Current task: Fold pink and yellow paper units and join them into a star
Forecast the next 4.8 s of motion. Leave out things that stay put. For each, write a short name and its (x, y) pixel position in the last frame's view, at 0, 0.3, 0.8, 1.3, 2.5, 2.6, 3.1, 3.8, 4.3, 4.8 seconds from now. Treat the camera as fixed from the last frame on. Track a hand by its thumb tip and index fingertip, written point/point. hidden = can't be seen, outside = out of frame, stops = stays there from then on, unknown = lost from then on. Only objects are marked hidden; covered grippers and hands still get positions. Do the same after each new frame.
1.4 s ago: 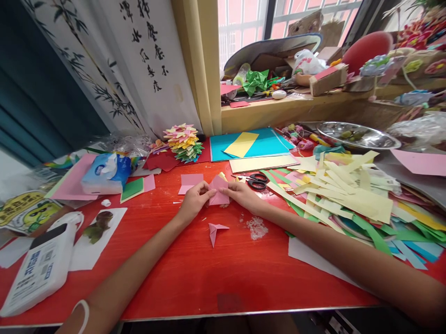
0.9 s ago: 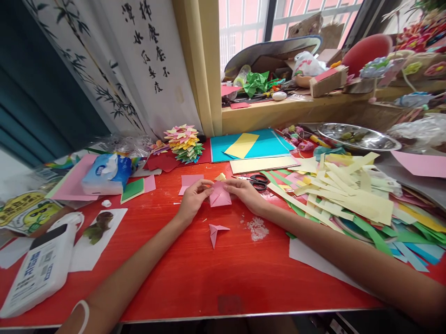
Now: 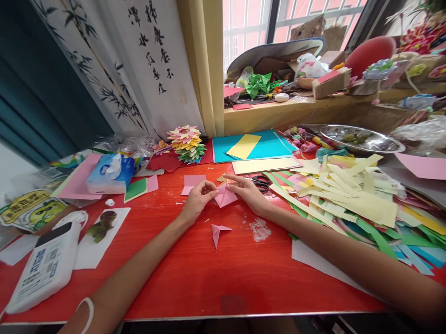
small folded pink paper unit: (224, 196) (224, 197) (225, 201) (226, 200) (221, 194) (221, 192) (216, 190) (220, 200) stops
left hand: (219, 191)/(216, 190) (219, 191)/(218, 190) (221, 194)/(220, 193) (222, 193)/(221, 189) (217, 190)/(218, 189) (215, 189)/(217, 189) (210, 185)/(216, 181) (220, 191)/(220, 183) stops
right hand: (228, 187)/(220, 179) (227, 186)/(221, 191) (225, 188)/(221, 193) (227, 186)/(227, 193) (227, 191)/(223, 188) (227, 191)/(223, 189) (224, 193)/(217, 188) (221, 195)/(225, 197) (223, 191)/(225, 197) (223, 192)/(225, 198)

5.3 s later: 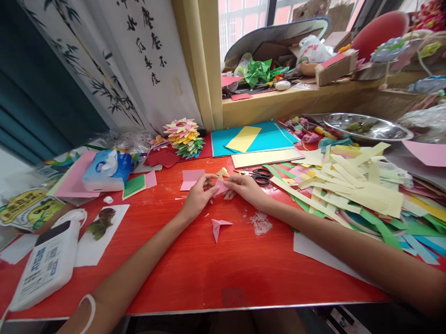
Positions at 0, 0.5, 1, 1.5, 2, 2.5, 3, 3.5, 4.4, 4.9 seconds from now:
small folded pink paper unit: (221, 187) (221, 186) (221, 185) (221, 184) (221, 183) (219, 182) (210, 177) (211, 175) (211, 178) (211, 180)
left hand: (219, 186)/(218, 179) (218, 186)/(218, 182) (218, 185)/(221, 183) (215, 183)/(217, 181) (214, 182)/(216, 180) (213, 181)/(214, 178) (207, 177)/(208, 173) (206, 179)/(209, 176) (211, 179)/(210, 179) (211, 179)/(211, 180)
right hand: (223, 183)/(223, 189) (226, 181)/(226, 180) (226, 181)/(224, 181) (262, 143)/(261, 133) (304, 116)/(281, 125) (250, 126)/(237, 130) (211, 173)/(207, 170) (216, 172)/(215, 173) (216, 175)/(214, 176) (215, 178)/(215, 177)

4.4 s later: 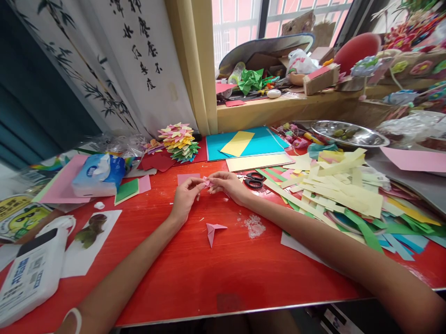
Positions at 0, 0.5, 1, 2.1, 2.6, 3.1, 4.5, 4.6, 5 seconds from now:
left hand: (206, 184)/(205, 183) (206, 184)/(206, 184) (206, 185)/(204, 184) (204, 185)/(200, 181) (206, 184)/(206, 184) (206, 185)/(206, 173) (204, 183)/(205, 186) (204, 183)/(205, 187) (198, 181)/(204, 183)
right hand: (211, 180)/(209, 180) (210, 182)/(210, 182) (209, 183)/(210, 183) (207, 181)/(210, 185) (207, 183)/(209, 188) (209, 181)/(212, 187) (206, 186)/(208, 193) stops

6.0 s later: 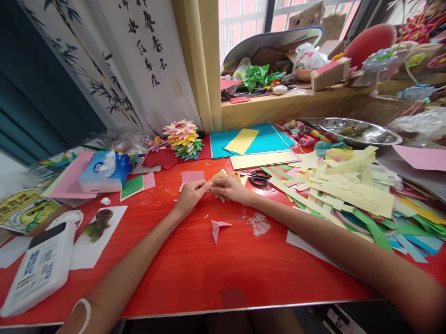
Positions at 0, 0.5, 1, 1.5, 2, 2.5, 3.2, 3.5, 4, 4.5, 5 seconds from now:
small folded pink paper unit: (209, 185) (208, 183) (216, 172) (219, 186) hidden hidden hidden hidden hidden hidden hidden
creased pink paper square: (192, 177) (192, 177) (192, 177) (197, 184) (210, 182) (217, 185) (221, 189) (220, 190) (221, 190) (221, 187) (216, 194)
left hand: (211, 184)/(208, 194) (209, 180)/(208, 192) (192, 177)/(199, 170) (194, 179)/(196, 177) (199, 176)/(202, 177) (205, 187)/(209, 181) (210, 191)/(217, 180) (210, 189)/(216, 181) (211, 191)/(215, 187) (210, 189)/(212, 187) (208, 181)/(209, 176)
right hand: (210, 189)/(213, 195) (211, 184)/(214, 191) (221, 170)/(226, 182) (222, 168)/(226, 187) (215, 175)/(217, 181) (220, 171)/(221, 181) (218, 172)/(219, 181) (218, 173)/(217, 181) (218, 174)/(216, 180) (216, 182)/(211, 178) (211, 189)/(208, 184)

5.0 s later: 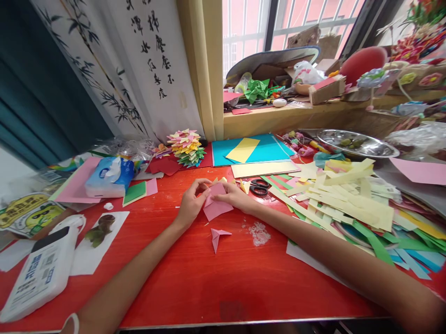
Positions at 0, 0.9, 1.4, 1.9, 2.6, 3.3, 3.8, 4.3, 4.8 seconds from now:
creased pink paper square: (217, 203) (219, 191) (213, 196) (211, 200) (214, 201) (217, 205) (216, 206) (216, 208) (215, 203)
left hand: (209, 190)/(211, 184) (210, 189)/(208, 180) (206, 187)/(207, 192) (205, 187)/(206, 192) (209, 188)/(209, 192) (213, 191)/(213, 189) (212, 190)/(212, 191) (211, 191)/(210, 198) (210, 188)/(208, 194)
right hand: (212, 197)/(209, 192) (217, 186)/(219, 191) (219, 185)/(210, 184) (213, 191)/(205, 186) (214, 189)/(210, 196) (213, 188)/(217, 199) (212, 189)/(219, 200) (210, 194)/(219, 201) (212, 192)/(216, 198)

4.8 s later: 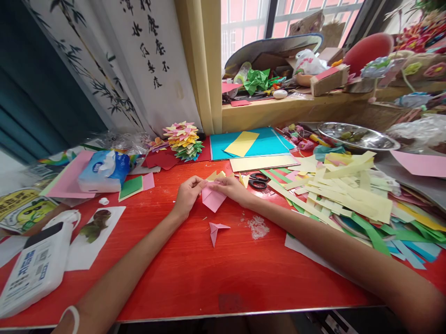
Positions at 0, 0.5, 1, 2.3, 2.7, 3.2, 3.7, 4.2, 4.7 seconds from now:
creased pink paper square: (213, 197) (215, 187) (216, 195) (214, 188) (214, 190) stops
right hand: (210, 186)/(215, 192) (212, 183)/(212, 187) (210, 193)/(211, 194) (219, 173)/(208, 175) (215, 179)/(210, 182) (214, 182)/(207, 184) (214, 182)/(209, 187) stops

